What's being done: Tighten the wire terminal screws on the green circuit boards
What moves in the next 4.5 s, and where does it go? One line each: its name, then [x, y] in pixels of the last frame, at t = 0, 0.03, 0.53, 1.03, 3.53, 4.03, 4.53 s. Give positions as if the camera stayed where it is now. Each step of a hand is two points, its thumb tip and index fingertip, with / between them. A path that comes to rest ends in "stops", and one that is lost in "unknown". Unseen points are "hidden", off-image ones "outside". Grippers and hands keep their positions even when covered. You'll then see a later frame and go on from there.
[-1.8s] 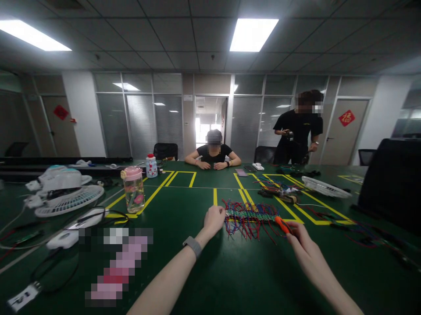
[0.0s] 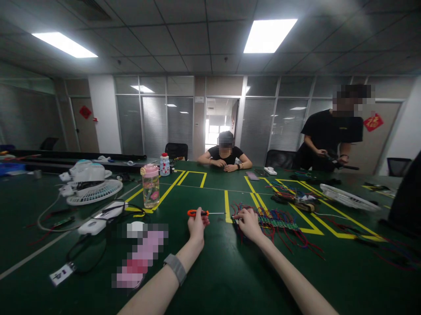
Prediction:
orange and black screwdriver: [203, 214] [203, 213] [200, 214] [226, 235] hidden [132, 239] [132, 241]
small green circuit board with wires: [236, 218] [236, 218] [221, 233] [232, 279] stops
left hand: [201, 207]/[203, 212] [201, 208]/[203, 212] [197, 205]/[199, 212] [230, 219]/[225, 231] unknown
right hand: [239, 218]/[234, 219] [239, 219]/[234, 220] [228, 237]/[223, 238] [237, 282]/[232, 282] stops

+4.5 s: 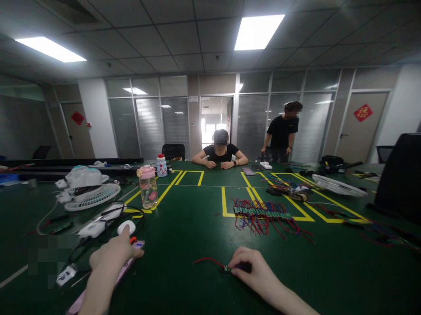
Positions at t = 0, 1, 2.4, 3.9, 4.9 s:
orange and black screwdriver: [132, 241] [220, 236] [225, 240] [222, 235] [220, 238]
left hand: [140, 242]/[129, 232] [226, 223]/[223, 227] [232, 234]/[231, 237] [226, 231]/[228, 219] [218, 219]/[224, 214]

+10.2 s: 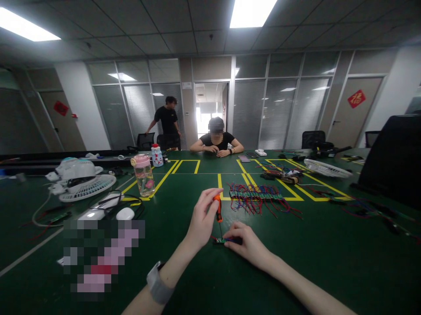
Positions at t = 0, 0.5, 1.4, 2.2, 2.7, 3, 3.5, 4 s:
left hand: [218, 200]/[224, 192] [217, 202]/[222, 191] [215, 200]/[221, 195] [218, 203]/[217, 196] [213, 200]/[215, 195] [215, 202]/[216, 196] stops

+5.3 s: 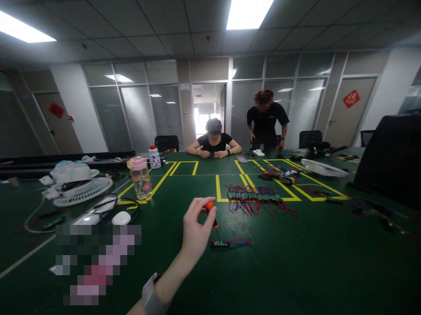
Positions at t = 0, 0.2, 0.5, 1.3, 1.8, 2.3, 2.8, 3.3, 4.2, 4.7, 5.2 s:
left hand: [213, 208]/[216, 201] [213, 208]/[216, 201] [213, 206]/[216, 198] [214, 206]/[216, 198] [214, 207]/[216, 199] [214, 206]/[217, 199] [209, 204]/[215, 196] [208, 202]/[212, 193] [210, 204]/[215, 196] [214, 207]/[216, 199] [210, 204]/[213, 195]

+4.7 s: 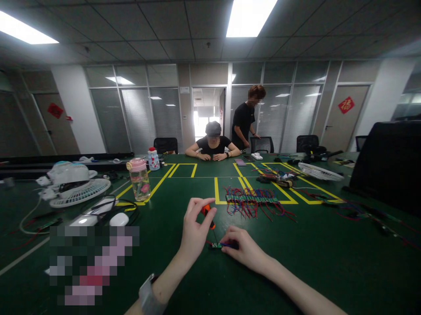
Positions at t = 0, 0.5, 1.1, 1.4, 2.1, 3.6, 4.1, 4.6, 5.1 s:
left hand: [213, 208]/[215, 200] [209, 205]/[212, 197] [212, 207]/[214, 198] [209, 206]/[214, 193] [213, 208]/[213, 199] [207, 207]/[214, 197] [209, 207]/[214, 194] [208, 206]/[210, 191] [209, 207]/[214, 198]

